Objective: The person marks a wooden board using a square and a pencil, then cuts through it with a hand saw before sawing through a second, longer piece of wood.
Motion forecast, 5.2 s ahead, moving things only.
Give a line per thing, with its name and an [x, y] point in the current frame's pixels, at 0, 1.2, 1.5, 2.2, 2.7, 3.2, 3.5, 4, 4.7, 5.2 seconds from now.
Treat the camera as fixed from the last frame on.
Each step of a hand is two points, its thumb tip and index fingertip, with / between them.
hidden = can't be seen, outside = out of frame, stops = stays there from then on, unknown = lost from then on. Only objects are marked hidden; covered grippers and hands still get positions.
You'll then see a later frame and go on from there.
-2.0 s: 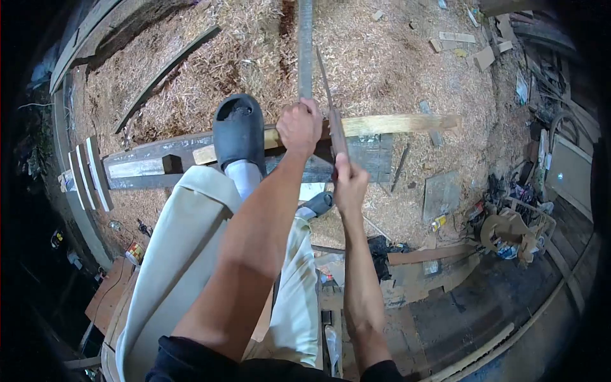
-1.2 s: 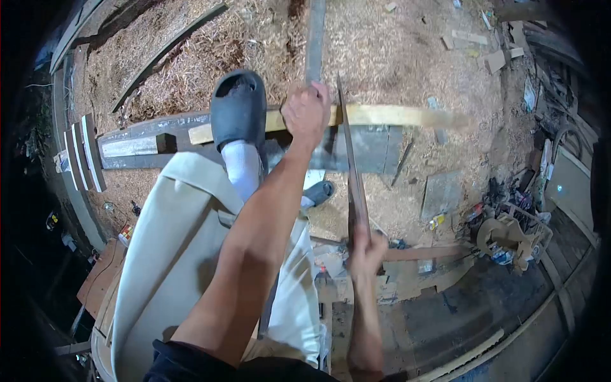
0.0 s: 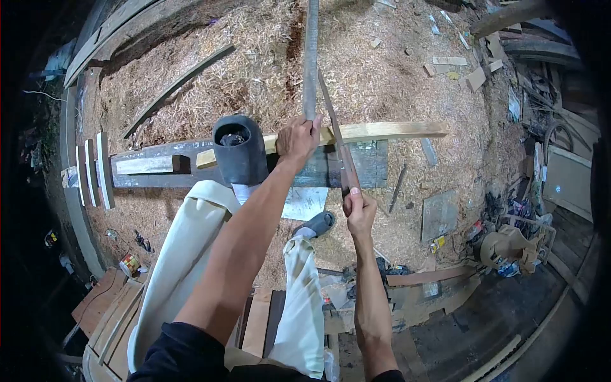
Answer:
hand saw with wooden handle: [342, 145] [367, 148] [365, 146] [344, 145] [339, 161] [330, 129] [342, 172] [329, 134] [348, 178] [334, 136]
left hand: [320, 118]/[312, 127] [326, 139]/[320, 129] [325, 138]/[320, 130] [323, 127]/[316, 126] [321, 124]/[316, 125] [322, 125]/[317, 126] [321, 125]/[316, 126] [322, 122]/[315, 127] [304, 107]/[301, 121] [305, 110]/[304, 122]
right hand: [353, 188]/[347, 208] [377, 189]/[364, 209] [375, 187]/[364, 208] [355, 186]/[350, 207] [342, 202]/[342, 213] [339, 172]/[339, 189] [346, 211]/[345, 227] [332, 177]/[333, 190] [350, 225]/[350, 240] [336, 164]/[340, 182]

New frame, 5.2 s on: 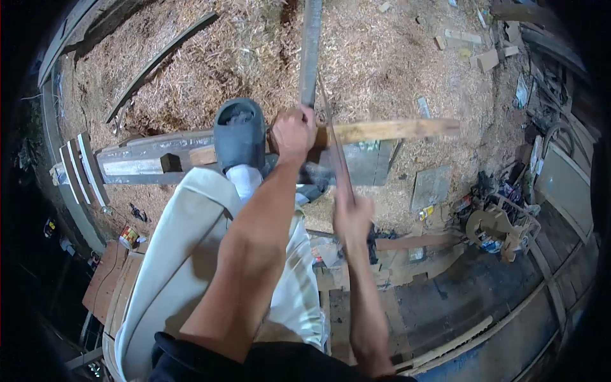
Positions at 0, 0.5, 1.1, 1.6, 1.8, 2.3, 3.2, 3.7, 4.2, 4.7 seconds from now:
hand saw with wooden handle: [337, 151] [336, 169] [350, 214] [335, 149] [348, 205] [336, 140] [348, 197] [336, 118] [335, 139] [339, 121]
right hand: [338, 189]/[340, 200] [341, 211]/[341, 229] [352, 266]/[349, 265] [336, 195]/[333, 200] [347, 256]/[343, 256] [339, 183]/[335, 186] [349, 252]/[343, 260] [340, 158]/[335, 177] [332, 183]/[329, 196] [338, 173]/[334, 193]

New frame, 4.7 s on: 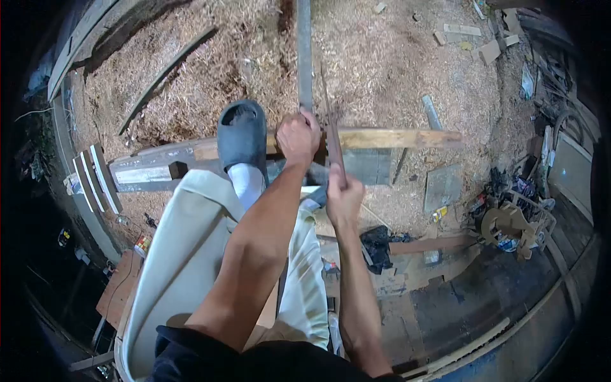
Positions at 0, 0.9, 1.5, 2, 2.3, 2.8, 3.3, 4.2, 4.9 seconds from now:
hand saw with wooden handle: [331, 120] [329, 120] [345, 191] [336, 166] [333, 160] [329, 120] [328, 128] [333, 146] [368, 186]
left hand: [305, 114]/[303, 128] [302, 108]/[301, 125] [301, 106]/[300, 121] [300, 106]/[301, 124] [298, 100]/[300, 116] [301, 105]/[302, 123] [303, 109]/[303, 125] [310, 152]/[316, 129] [312, 153]/[322, 130]
right hand: [333, 171]/[332, 191] [329, 161]/[325, 174] [347, 242]/[341, 258] [337, 208]/[335, 225] [340, 202]/[337, 236] [335, 159]/[334, 174] [333, 153]/[328, 177] [339, 159]/[333, 188] [365, 232]/[355, 251]

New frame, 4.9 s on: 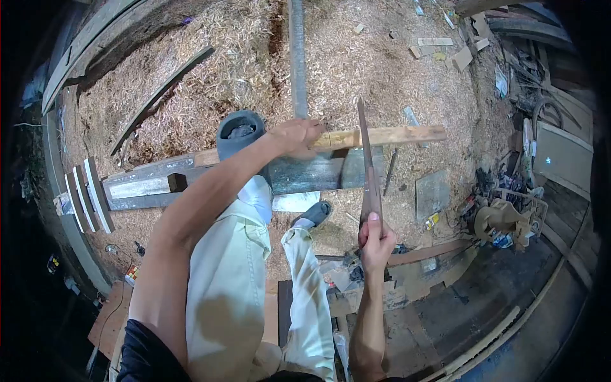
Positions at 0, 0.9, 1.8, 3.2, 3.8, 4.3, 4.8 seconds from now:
hand saw with wooden handle: [369, 172] [366, 162] [346, 161] [355, 189] [354, 170] [337, 156] [344, 138]
left hand: [312, 154]/[320, 133] [321, 136]/[318, 131] [324, 127]/[315, 131] [313, 119]/[307, 131] [305, 108]/[302, 123] [307, 109]/[304, 125] [309, 111]/[304, 125]
right hand: [373, 215]/[365, 238] [373, 207]/[370, 222] [356, 201]/[356, 221] [366, 231]/[363, 253] [373, 211]/[374, 245] [339, 191]/[338, 201] [355, 149]/[354, 183]

